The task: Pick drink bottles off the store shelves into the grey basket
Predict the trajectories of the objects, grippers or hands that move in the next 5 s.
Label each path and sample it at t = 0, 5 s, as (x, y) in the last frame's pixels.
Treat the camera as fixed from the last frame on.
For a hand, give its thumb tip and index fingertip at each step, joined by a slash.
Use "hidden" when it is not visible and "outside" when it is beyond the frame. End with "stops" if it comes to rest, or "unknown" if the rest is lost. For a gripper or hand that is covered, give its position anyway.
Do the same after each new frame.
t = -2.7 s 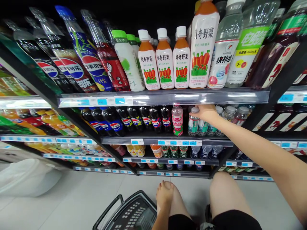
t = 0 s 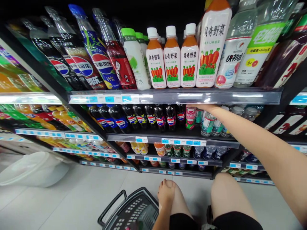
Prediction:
left hand: (172, 183)/(165, 179) outside
right hand: (188, 104)/(190, 102) (196, 213)/(190, 200)

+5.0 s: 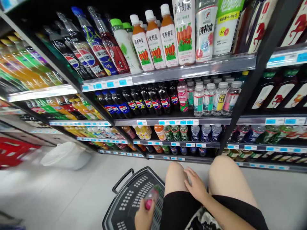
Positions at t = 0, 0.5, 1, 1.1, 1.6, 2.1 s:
pink-capped drink bottle with pink and green label: (152, 197) (185, 182) (190, 174) (192, 171) (186, 174) (196, 180)
left hand: (152, 199)/(150, 204) (157, 177)/(158, 180) (174, 163)/(170, 157) (182, 167)/(176, 161) (190, 171)/(187, 166) (205, 193)/(204, 178)
right hand: (189, 181)/(185, 172) (213, 170)/(197, 173) (200, 190)/(197, 174) (200, 187)/(200, 171) (202, 194)/(201, 173) (196, 206)/(194, 190)

